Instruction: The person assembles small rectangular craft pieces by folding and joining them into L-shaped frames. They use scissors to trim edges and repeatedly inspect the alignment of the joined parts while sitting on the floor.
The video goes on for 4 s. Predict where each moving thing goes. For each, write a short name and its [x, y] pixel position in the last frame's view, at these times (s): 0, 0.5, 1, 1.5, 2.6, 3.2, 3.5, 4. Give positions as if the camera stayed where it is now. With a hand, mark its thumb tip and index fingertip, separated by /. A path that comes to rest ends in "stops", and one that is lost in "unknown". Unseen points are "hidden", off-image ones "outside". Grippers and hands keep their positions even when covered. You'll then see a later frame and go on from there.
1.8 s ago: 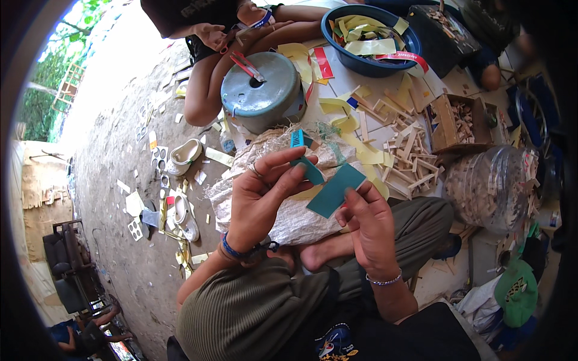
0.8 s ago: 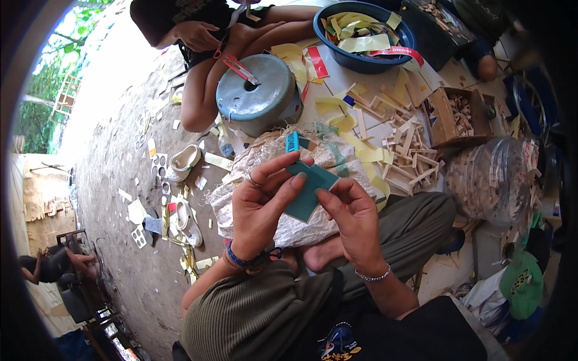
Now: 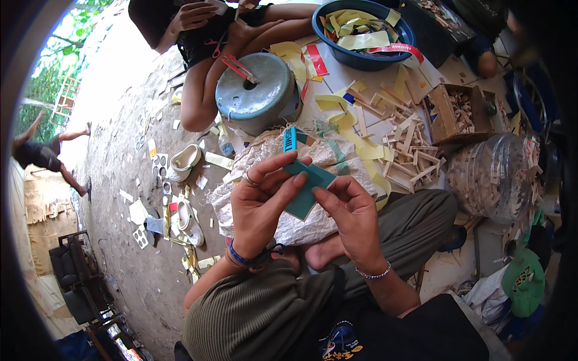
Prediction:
teal-covered U-shaped wooden frame: [292, 152] [289, 150] [274, 148] [291, 150] [288, 152] [297, 149] [287, 165] [283, 214]
teal sticker sheet: [309, 192] [305, 193] [313, 199] [324, 169] [323, 167] [333, 194] [326, 209] [330, 194]
left hand: [298, 183]/[291, 151] [292, 180]/[290, 155] [274, 167]/[274, 146] [287, 173]/[293, 152] [300, 184]/[294, 152] [303, 199]/[255, 133] [306, 216]/[289, 159] [311, 200]/[301, 179]
right hand: [320, 194]/[321, 187] [316, 197]/[321, 190] [321, 201]/[332, 193] [330, 178]/[338, 165] [324, 181]/[334, 166] [317, 202]/[325, 187] [338, 210]/[334, 200] [351, 193]/[342, 170]

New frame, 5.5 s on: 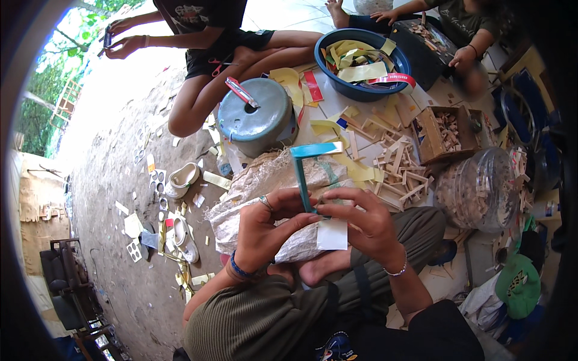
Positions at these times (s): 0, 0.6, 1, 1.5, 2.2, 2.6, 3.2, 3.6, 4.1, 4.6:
teal-covered U-shaped wooden frame: [302, 177] [289, 179] [308, 191] [321, 221] [328, 260] [338, 272] [332, 216] [321, 217] [311, 203] [296, 182]
teal sticker sheet: [331, 229] [326, 217] [323, 211] [333, 202] [332, 200] [329, 203] [353, 208] [337, 211] [327, 209] [325, 206]
left hand: [310, 218]/[306, 193] [302, 218]/[295, 192] [304, 223]/[304, 198] [307, 222]/[309, 200] [313, 244]/[316, 215] [310, 250]/[326, 240] [308, 234]/[323, 230] [323, 230]/[315, 207] [316, 223]/[307, 209] [312, 220]/[302, 212]
right hand: [333, 228]/[324, 207] [328, 227]/[327, 213] [328, 219]/[332, 206] [332, 207]/[334, 199] [331, 205]/[331, 197] [332, 208]/[338, 184] [349, 215]/[353, 200] [336, 225]/[343, 207] [327, 222]/[335, 205] [327, 218]/[339, 191]

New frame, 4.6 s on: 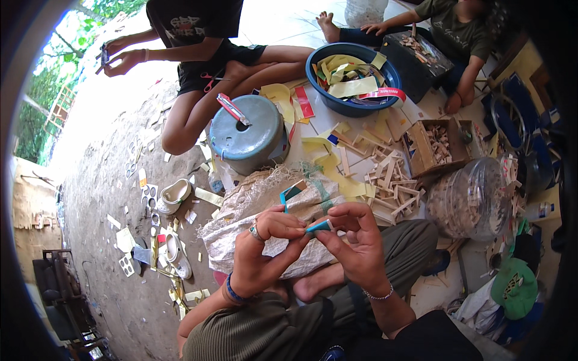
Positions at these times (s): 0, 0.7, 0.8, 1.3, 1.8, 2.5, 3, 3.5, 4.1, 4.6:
teal-covered U-shaped wooden frame: [289, 204] [287, 235] [286, 235] [290, 233] [298, 236] [271, 215] [279, 207] [278, 203] stops
teal sticker sheet: [318, 227] [305, 237] [304, 237] [304, 231] [305, 239] [316, 246] [318, 245] [313, 244] [310, 232] [307, 231]
left hand: [305, 241]/[295, 234] [297, 233]/[290, 217] [295, 233]/[289, 215] [299, 241]/[291, 216] [304, 253]/[292, 231] [307, 265]/[297, 252] [310, 253]/[313, 240] [307, 248]/[313, 239] [304, 240]/[306, 232] [302, 237]/[303, 230]
right hand: [320, 238]/[332, 211] [316, 242]/[310, 228] [314, 244]/[309, 228] [314, 241]/[315, 220] [320, 249]/[314, 225] [325, 245]/[321, 231] [321, 250]/[324, 234] [317, 249]/[321, 236] [316, 232]/[318, 227] [315, 231]/[317, 224]

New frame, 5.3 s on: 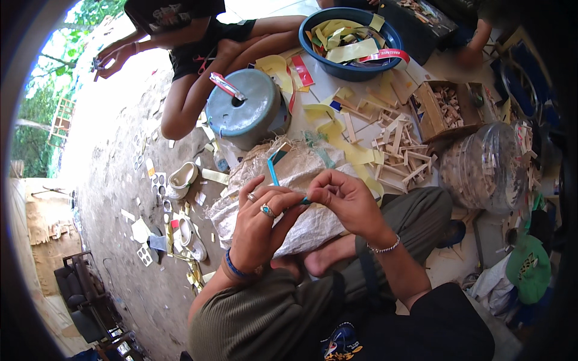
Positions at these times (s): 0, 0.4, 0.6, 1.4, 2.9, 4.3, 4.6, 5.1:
teal-covered U-shaped wooden frame: [274, 175] [279, 180] [277, 183] [288, 197] [282, 190] [275, 199] [268, 189] [290, 185]
teal sticker sheet: [306, 200] [295, 190] [273, 179] [261, 162] hidden hidden hidden [285, 195]
red utility knife: [351, 214] [351, 214] [337, 209] [391, 192] [330, 213] [336, 213] stops
left hand: [302, 209]/[302, 199] [289, 204]/[285, 192] [266, 193]/[270, 183] [246, 181]/[263, 166] [241, 180]/[246, 173] [236, 177]/[243, 173] [258, 187]/[256, 171] [281, 216]/[288, 183]
right hand: [309, 194]/[306, 192] [336, 182]/[333, 181] [339, 218]/[346, 201] [386, 194]/[388, 187] [328, 225]/[332, 201] [407, 163]/[418, 153] [417, 166]/[423, 158] [434, 222]/[442, 217]

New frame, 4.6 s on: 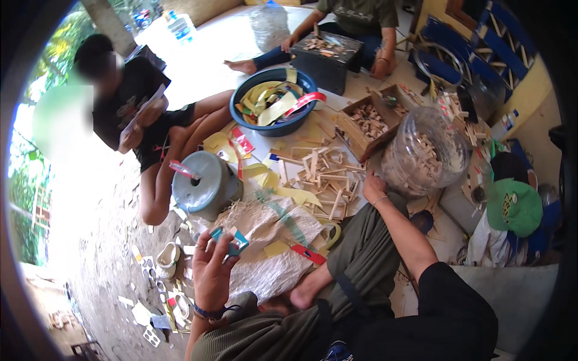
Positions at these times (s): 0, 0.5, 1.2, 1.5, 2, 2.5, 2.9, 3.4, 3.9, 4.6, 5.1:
teal-covered U-shaped wooden frame: [229, 242] [235, 230] [215, 229] [206, 237] [215, 238] [218, 238] [218, 239] [220, 241] [227, 245] [227, 242] [225, 237]
teal sticker sheet: hidden [234, 238] [220, 245] [225, 258] [229, 259] [230, 259] [231, 259] [232, 261] [238, 265] [233, 264] [219, 261]
black-handled scissors: hidden [390, 212] [280, 258] [249, 266] [248, 266] [250, 267] [254, 269] [261, 272] [261, 271] [283, 246] [320, 227]
left hand: [221, 241]/[217, 231] [235, 253]/[234, 229] [222, 259]/[210, 241] [224, 266]/[217, 250] [226, 268]/[220, 248] [227, 268]/[221, 248] [229, 269]/[222, 250] [231, 270]/[218, 262] [236, 274]/[225, 265] [238, 272]/[224, 258] [219, 270]/[207, 258]
right hand: [367, 184]/[371, 175] [396, 223]/[401, 215] [279, 276]/[282, 254] [254, 299]/[256, 260] [256, 299]/[259, 255] [257, 301]/[260, 257] [265, 295]/[266, 261] [277, 289]/[281, 266] [275, 291]/[282, 266] [280, 260]/[283, 242] [325, 233]/[331, 225]

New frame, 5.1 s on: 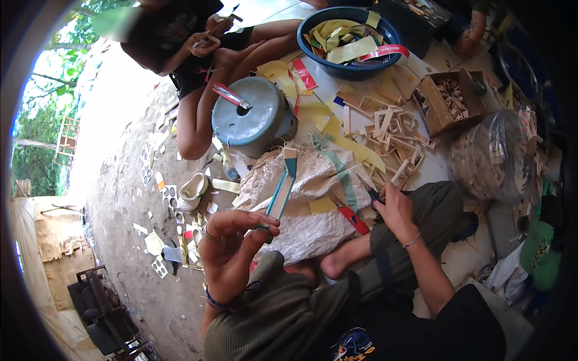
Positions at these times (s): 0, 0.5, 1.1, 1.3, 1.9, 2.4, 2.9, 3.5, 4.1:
teal-covered U-shaped wooden frame: [281, 194] [293, 204] [274, 203] [292, 214] [283, 218] [303, 241] [304, 246] stops
teal sticker sheet with yellow backing: [322, 206] [322, 206] [323, 198] [325, 195] [319, 217] [336, 248] [339, 254] [342, 252] [342, 246]
left hand: [263, 236]/[251, 219] [247, 197]/[248, 182] [237, 191]/[238, 172] [267, 192]/[265, 174] [313, 210]/[309, 204] [334, 246]/[328, 234] [335, 249]/[332, 239] [336, 251]/[332, 243] [331, 250]/[333, 238]
right hand: [376, 201]/[383, 195] [336, 195]/[332, 184] [327, 194]/[326, 192] [336, 189]/[333, 185] [342, 196]/[330, 192] [352, 226]/[344, 228] [354, 232]/[347, 236] [352, 238]/[348, 238] [353, 236]/[349, 234]

